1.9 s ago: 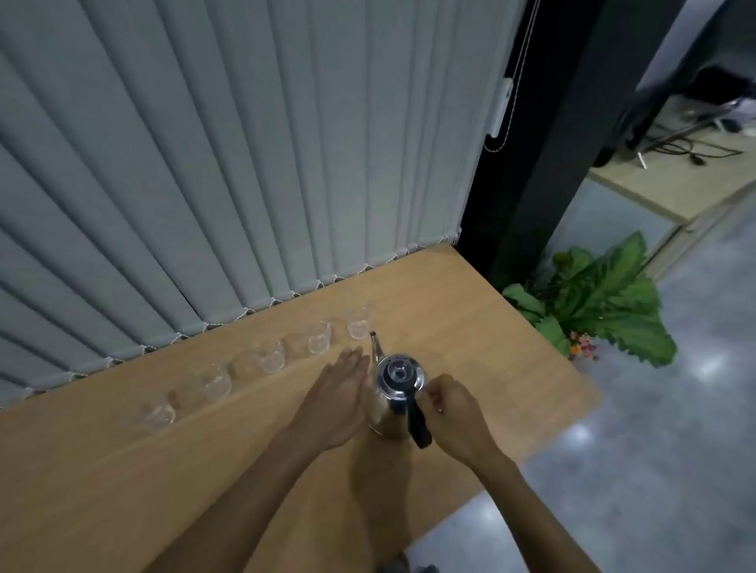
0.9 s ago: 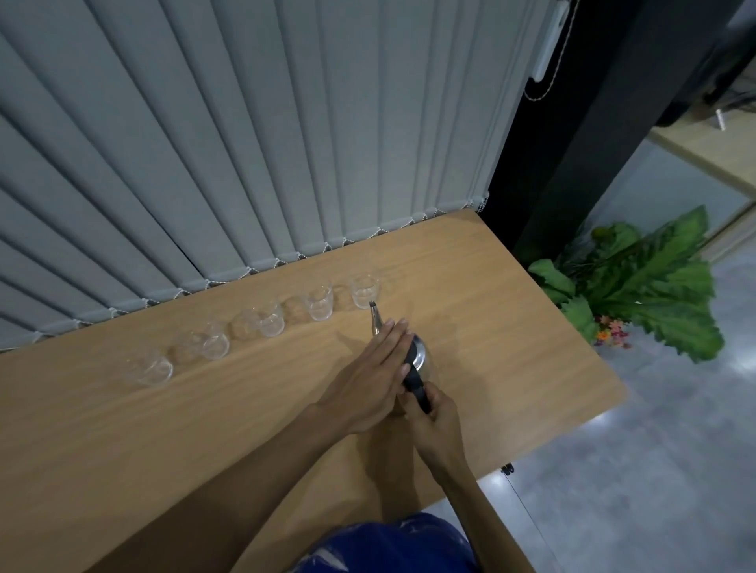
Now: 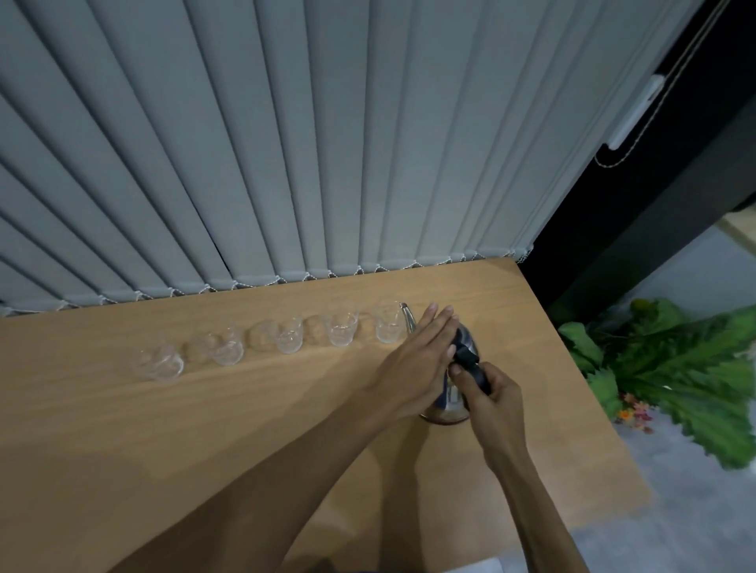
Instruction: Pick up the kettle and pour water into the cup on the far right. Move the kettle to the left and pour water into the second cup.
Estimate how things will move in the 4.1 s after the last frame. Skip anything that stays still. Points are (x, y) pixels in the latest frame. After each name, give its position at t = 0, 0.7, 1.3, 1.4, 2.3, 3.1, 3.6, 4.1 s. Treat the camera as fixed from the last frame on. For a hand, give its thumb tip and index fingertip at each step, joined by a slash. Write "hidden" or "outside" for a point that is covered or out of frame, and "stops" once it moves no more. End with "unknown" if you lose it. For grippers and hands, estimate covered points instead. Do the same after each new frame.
steel kettle with black handle: (445, 375) (451, 374) (461, 372) (462, 372) (456, 374) (451, 345) (404, 340) (392, 370)
left hand: (451, 344)/(454, 311) (446, 324)/(446, 301) (451, 323)/(449, 298) (451, 323)/(449, 298) (453, 327)/(450, 302) (472, 308)/(472, 274) (431, 311)/(432, 278) (380, 319)/(382, 298)
right hand: (453, 369)/(463, 391) (457, 345)/(458, 362) (462, 340)/(467, 357) (462, 340)/(468, 357) (461, 344)/(463, 358) (473, 334)/(495, 368) (438, 336)/(449, 365) (395, 335)/(403, 354)

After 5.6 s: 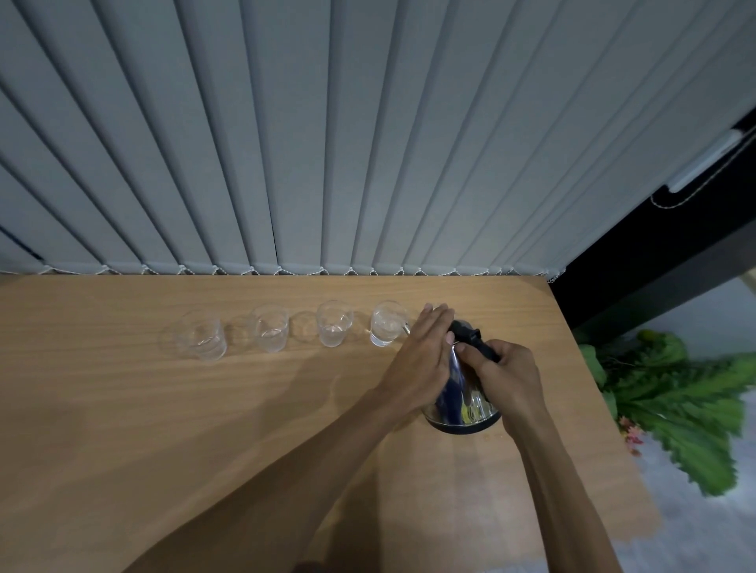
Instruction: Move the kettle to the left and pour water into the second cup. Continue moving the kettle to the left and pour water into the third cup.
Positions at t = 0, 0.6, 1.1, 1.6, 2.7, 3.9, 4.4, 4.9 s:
steel kettle with black handle: (459, 382) (455, 383) (458, 368) (413, 362) (393, 375) (393, 378) (389, 384) (390, 363)
left hand: (450, 334)/(449, 307) (456, 336)/(456, 311) (480, 338)/(483, 308) (431, 330)/(435, 303) (373, 324)/(377, 303) (377, 327)/(382, 307) (387, 335)/(394, 314) (426, 337)/(430, 306)
right hand: (458, 345)/(467, 367) (461, 351)/(467, 372) (480, 358)/(488, 386) (438, 347)/(450, 376) (388, 335)/(395, 354) (392, 339)/(402, 361) (400, 351)/(404, 372) (430, 361)/(439, 389)

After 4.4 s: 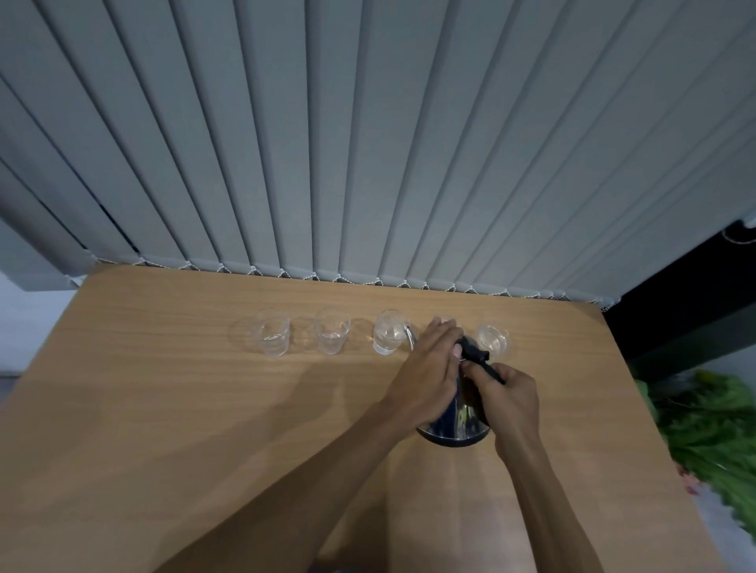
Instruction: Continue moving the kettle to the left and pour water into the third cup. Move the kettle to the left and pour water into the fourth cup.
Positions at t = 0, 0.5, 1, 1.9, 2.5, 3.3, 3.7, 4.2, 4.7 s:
steel kettle with black handle: (452, 393) (463, 372) (413, 375) (393, 376) (391, 373) (393, 374) (391, 374) (388, 386) (385, 367)
left hand: (456, 346)/(460, 327) (505, 349)/(507, 320) (422, 335)/(426, 307) (369, 329)/(371, 302) (365, 324)/(368, 301) (367, 324)/(370, 301) (367, 325)/(368, 302) (379, 342)/(383, 313) (406, 341)/(413, 307)
right hand: (464, 363)/(467, 383) (502, 373)/(507, 403) (432, 352)/(440, 375) (383, 335)/(397, 355) (379, 330)/(395, 349) (381, 331)/(395, 351) (380, 330)/(394, 351) (390, 349)/(396, 365) (423, 358)/(429, 383)

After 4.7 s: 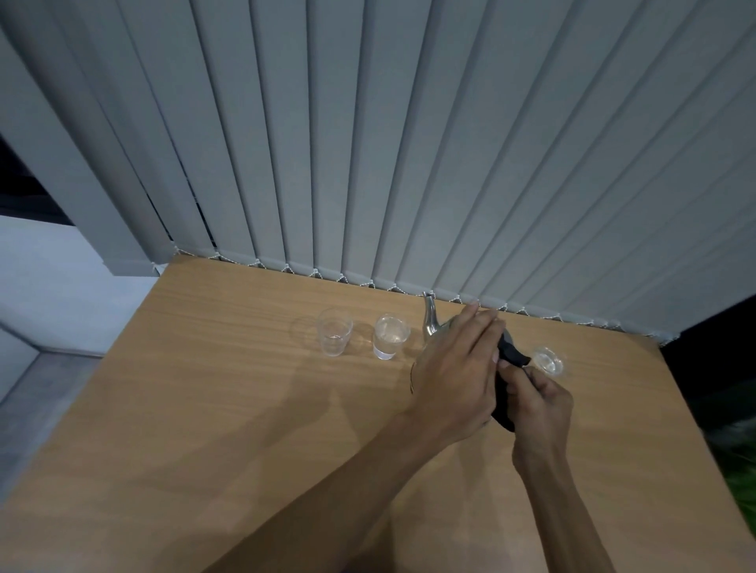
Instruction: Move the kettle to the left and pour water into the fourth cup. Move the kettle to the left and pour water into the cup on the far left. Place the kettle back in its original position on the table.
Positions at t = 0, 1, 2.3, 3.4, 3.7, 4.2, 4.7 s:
steel kettle with black handle: (463, 371) (404, 365) (403, 356) (402, 353) (401, 358) (398, 375) (461, 353)
left hand: (491, 347)/(497, 315) (378, 316)/(380, 296) (367, 306)/(367, 288) (364, 303)/(365, 283) (367, 309)/(366, 288) (389, 332)/(395, 305) (481, 330)/(493, 294)
right hand: (500, 367)/(503, 392) (396, 320)/(411, 341) (382, 312)/(399, 327) (377, 306)/(397, 324) (379, 311)/(399, 330) (401, 341)/(410, 363) (484, 345)/(503, 380)

